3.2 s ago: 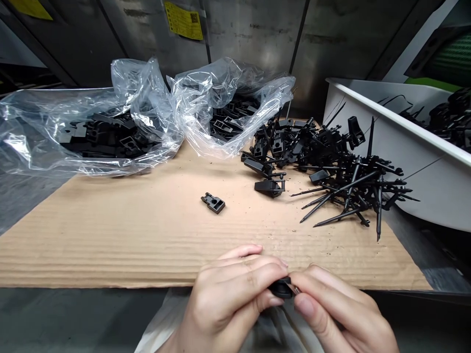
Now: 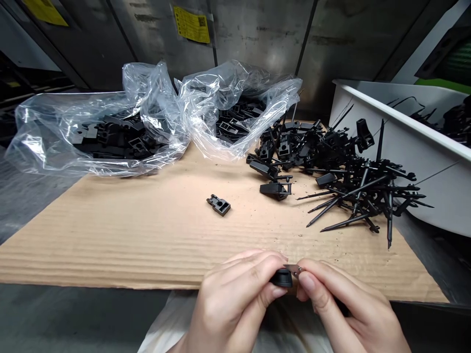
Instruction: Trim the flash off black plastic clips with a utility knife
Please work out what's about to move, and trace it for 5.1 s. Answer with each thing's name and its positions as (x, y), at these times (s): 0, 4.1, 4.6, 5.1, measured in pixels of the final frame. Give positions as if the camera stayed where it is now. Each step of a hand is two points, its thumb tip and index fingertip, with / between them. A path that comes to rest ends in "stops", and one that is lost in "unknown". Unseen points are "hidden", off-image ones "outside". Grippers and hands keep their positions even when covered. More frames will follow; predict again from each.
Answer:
small metal utility knife: (296, 271) hidden hidden (292, 258)
black plastic clip: (219, 205) (267, 264) (266, 267) (266, 284)
left hand: (281, 278)/(299, 275) (266, 263)/(281, 255) (266, 270)/(283, 268) (272, 284)/(283, 286)

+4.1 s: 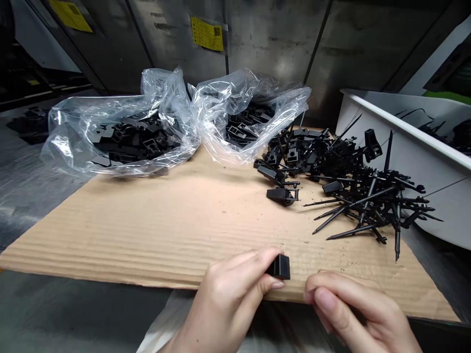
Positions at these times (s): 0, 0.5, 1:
black plastic clip: (279, 267) (276, 269) (276, 282)
left hand: (274, 266)/(289, 259) (274, 273)/(291, 272) (280, 287)/(291, 289)

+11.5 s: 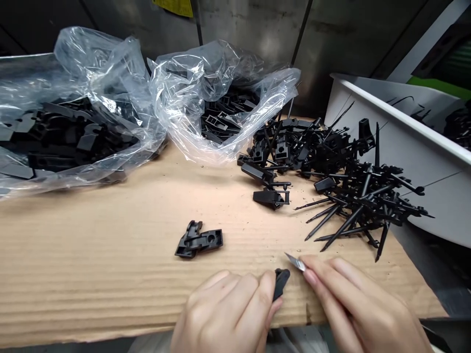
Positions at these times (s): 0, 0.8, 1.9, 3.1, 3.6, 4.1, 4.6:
small metal utility knife: (297, 263) (289, 254) (299, 283) hidden (328, 291) (305, 299) (305, 296)
black plastic clip: (280, 283) (279, 293) (271, 277) hidden (271, 282) (283, 289) (284, 291)
left hand: (275, 296)/(277, 283) (263, 294)/(277, 305) (259, 266)/(262, 285) (300, 297)/(287, 254) (280, 290)/(288, 283) (276, 288)/(302, 296) (285, 296)/(299, 312)
right hand: (319, 283)/(298, 269) (305, 267)/(288, 256) (331, 301)/(299, 274) unknown

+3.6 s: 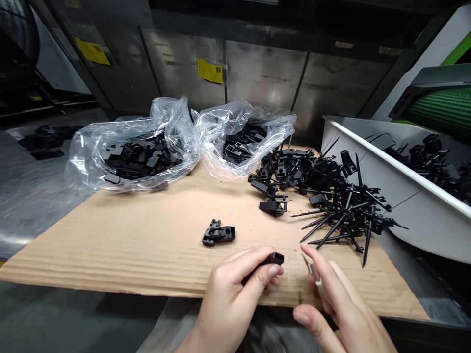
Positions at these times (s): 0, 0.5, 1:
small metal utility knife: (312, 270) (297, 279) (298, 278)
black plastic clip: (271, 261) (279, 264) (280, 268)
left hand: (277, 265)/(283, 263) (274, 265)/(292, 268) (280, 271)/(291, 284)
right hand: (303, 301)/(303, 250) (301, 297)/(289, 274) (307, 293)/(294, 274)

